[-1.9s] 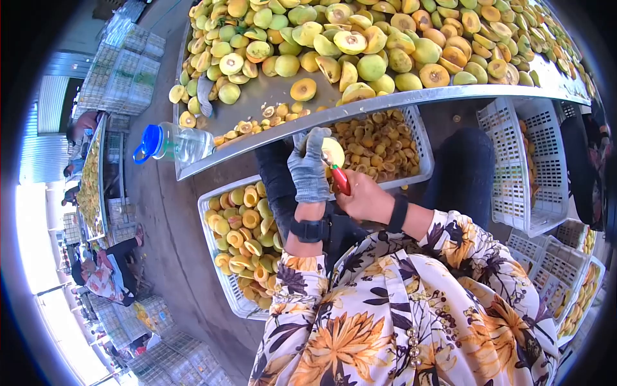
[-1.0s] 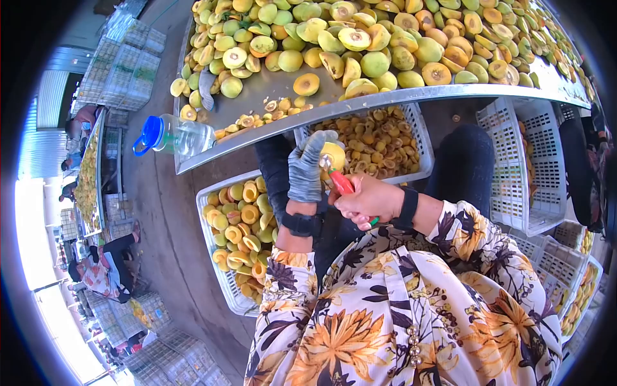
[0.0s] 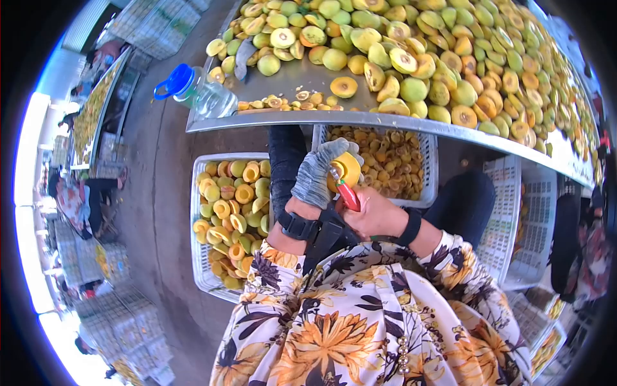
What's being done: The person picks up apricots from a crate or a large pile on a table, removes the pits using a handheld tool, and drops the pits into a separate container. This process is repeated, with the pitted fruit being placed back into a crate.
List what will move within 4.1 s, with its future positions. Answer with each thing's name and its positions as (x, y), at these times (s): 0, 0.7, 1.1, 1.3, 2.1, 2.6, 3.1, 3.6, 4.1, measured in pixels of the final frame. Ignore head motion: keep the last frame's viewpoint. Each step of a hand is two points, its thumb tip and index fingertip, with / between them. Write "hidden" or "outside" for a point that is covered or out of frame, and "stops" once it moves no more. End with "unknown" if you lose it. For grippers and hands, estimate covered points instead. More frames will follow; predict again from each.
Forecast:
red-handled pitting tool: (347, 194) (349, 185) (376, 181) (369, 172) (312, 207) (367, 160) (401, 180) (398, 139) (362, 179)
yellow apricot half: (345, 170) (346, 155) (313, 155) (285, 183) (306, 190) hidden hidden hidden hidden
orange-yellow apricot half: (343, 87) (343, 87) (343, 87) (343, 87) (343, 87) (343, 87) (346, 77) (366, 143) (340, 158)
left hand: (339, 143)/(351, 147) (335, 129)/(345, 132) (277, 134)/(311, 132) (246, 163)/(287, 161) (280, 180)/(302, 180) (230, 180)/(220, 174) (356, 95)/(355, 80) (362, 148)/(366, 130) (329, 138)/(343, 135)
right hand: (346, 217)/(339, 214) (350, 207)/(339, 202) (383, 191)/(386, 181) (356, 187)/(363, 173) (321, 209)/(317, 199) (376, 171)/(381, 167) (400, 187)/(406, 179) (381, 145)/(379, 142) (360, 190)/(371, 182)

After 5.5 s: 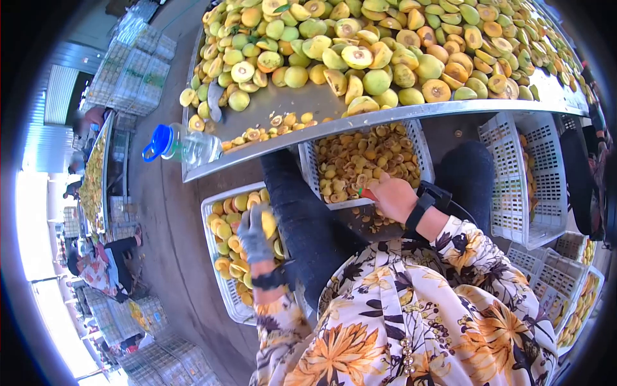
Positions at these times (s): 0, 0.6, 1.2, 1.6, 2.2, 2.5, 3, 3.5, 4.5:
red-handled pitting tool: (367, 193) (391, 182) (405, 148) (355, 156) (364, 178) (352, 193) (341, 198) (338, 206) (338, 212)
yellow apricot half: (362, 106) (363, 102) (336, 102) (331, 174) (345, 159) (343, 172) (329, 178) (330, 183) (330, 191)
left hand: (265, 216)/(259, 206) (375, 104)/(361, 97) (336, 96)/(329, 92) (314, 151)/(332, 146) (339, 158)/(328, 140) (331, 157)/(332, 148) (310, 159)/(321, 155) (320, 165)/(325, 161) (318, 172)/(328, 173)
right hand: (373, 207)/(373, 196) (386, 194)/(392, 186) (391, 159)/(400, 143) (342, 175)/(348, 156) (362, 191)/(369, 185) (357, 209)/(360, 197) (345, 211)/(345, 203) (341, 228)/(342, 224) (341, 235)/(335, 236)

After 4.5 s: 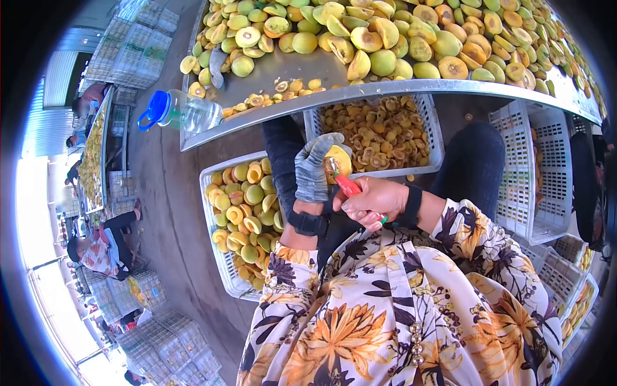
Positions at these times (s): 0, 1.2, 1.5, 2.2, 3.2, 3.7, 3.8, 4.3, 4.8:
red-handled pitting tool: (345, 183) (348, 175) (351, 173) (363, 155) (423, 145) (411, 106) (394, 117) (379, 151) (367, 170)
yellow apricot half: (336, 161) (341, 152) (337, 154) (320, 153) hidden hidden hidden hidden hidden
yellow apricot half: (359, 66) (359, 66) (359, 66) (359, 66) (358, 60) (378, 120) (363, 137) (356, 132) (354, 151)
left hand: (325, 139)/(336, 141) (329, 129)/(341, 134) (326, 130)/(347, 130) (305, 130)/(315, 134) (376, 67)/(357, 52) (364, 118)/(347, 94) (341, 110)/(365, 109) (340, 121)/(345, 114) (356, 131)/(364, 127)
right hand: (348, 209)/(341, 209) (347, 197)/(341, 196) (353, 199)/(347, 197) (353, 179)/(352, 172) (412, 157)/(422, 137) (400, 118)/(393, 115) (380, 134)/(375, 124) (379, 166)/(388, 154) (373, 183)/(376, 170)

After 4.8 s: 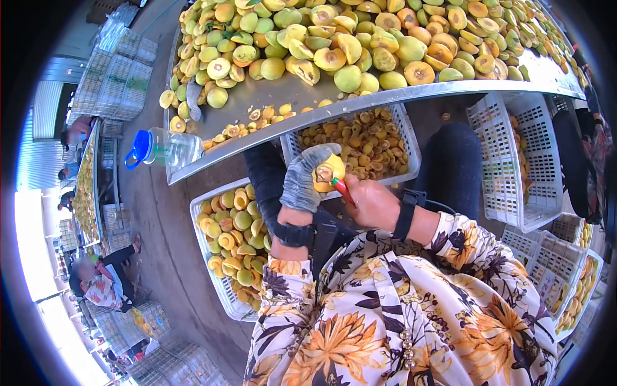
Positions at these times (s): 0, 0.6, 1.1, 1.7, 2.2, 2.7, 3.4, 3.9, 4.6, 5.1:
red-handled pitting tool: (341, 189) (334, 188) (320, 193) (320, 183) (348, 174) (382, 168) (381, 122) (347, 171) (343, 194) (334, 189)
yellow apricot half: (328, 172) (322, 167) (310, 168) (302, 159) hidden hidden hidden hidden hidden hidden
apricot half with reddish center: (330, 59) (330, 59) (330, 59) (330, 59) (330, 59) (330, 59) (343, 127) (313, 156) (327, 176) (324, 164)
left hand: (325, 154)/(332, 148) (310, 145)/(316, 142) (293, 149)/(301, 146) (289, 143)/(293, 139) (227, 194)/(216, 189) (322, 75)/(303, 53) (306, 130)/(327, 115) (282, 142)/(300, 136) (327, 143)/(331, 154) (311, 150)/(314, 144)
right hand: (349, 201)/(350, 188) (337, 213)/(335, 209) (324, 206)/(323, 199) (324, 203)/(311, 204) (352, 184)/(358, 176) (379, 183)/(384, 169) (362, 129)/(357, 126) (345, 185)/(346, 157) (345, 205)/(347, 195) (336, 205)/(337, 198)

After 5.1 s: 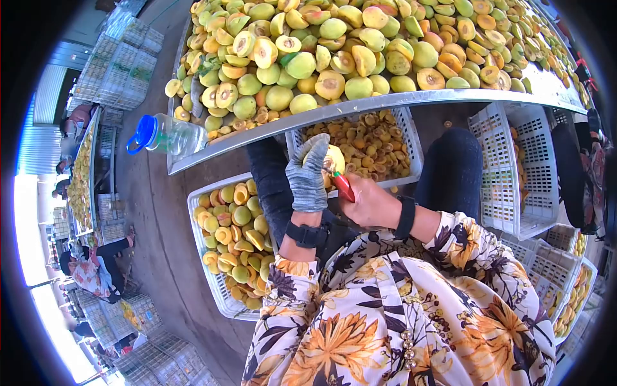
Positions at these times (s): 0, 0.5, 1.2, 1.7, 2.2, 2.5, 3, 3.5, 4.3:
red-handled pitting tool: (342, 185) (337, 197) (336, 193) (353, 170) (361, 180) (358, 170) (329, 177) (345, 188) (331, 198)
apricot half with reddish center: (332, 161) (328, 176) (302, 168) hidden hidden hidden hidden hidden hidden
yellow-green apricot half: hidden hidden hidden hidden (239, 104) (227, 116) (304, 156) (335, 168) (320, 176)
left hand: (321, 145)/(324, 140) (319, 156)/(331, 151) (286, 154)/(302, 154) (233, 231)/(228, 228) (257, 106)/(239, 93) (235, 113)/(225, 104) (284, 145)/(302, 134) (324, 147)/(327, 147) (311, 149)/(321, 159)
right hand: (344, 201)/(344, 194) (336, 220)/(337, 218) (338, 216)/(327, 211) (354, 187)/(361, 173) (361, 195)/(363, 167) (357, 182)/(359, 157) (330, 191)/(336, 176) (347, 204)/(351, 193) (334, 216)/(330, 210)

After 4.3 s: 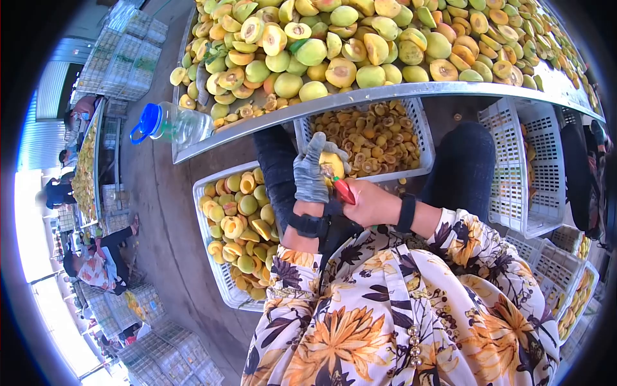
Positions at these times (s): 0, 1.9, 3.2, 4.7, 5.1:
red-handled pitting tool: (341, 188) (366, 153) (340, 143) (350, 171) (345, 183)
yellow apricot half: hidden hidden (316, 145) (334, 148) (333, 163)
left hand: (321, 138)/(332, 148) (258, 207)/(250, 206) (282, 132)/(300, 126) (314, 140)/(323, 131) (325, 135)/(337, 140)
right hand: (344, 207)/(340, 201) (364, 168)/(371, 149) (333, 152)/(338, 132) (349, 190)/(353, 178) (354, 200)/(356, 189)

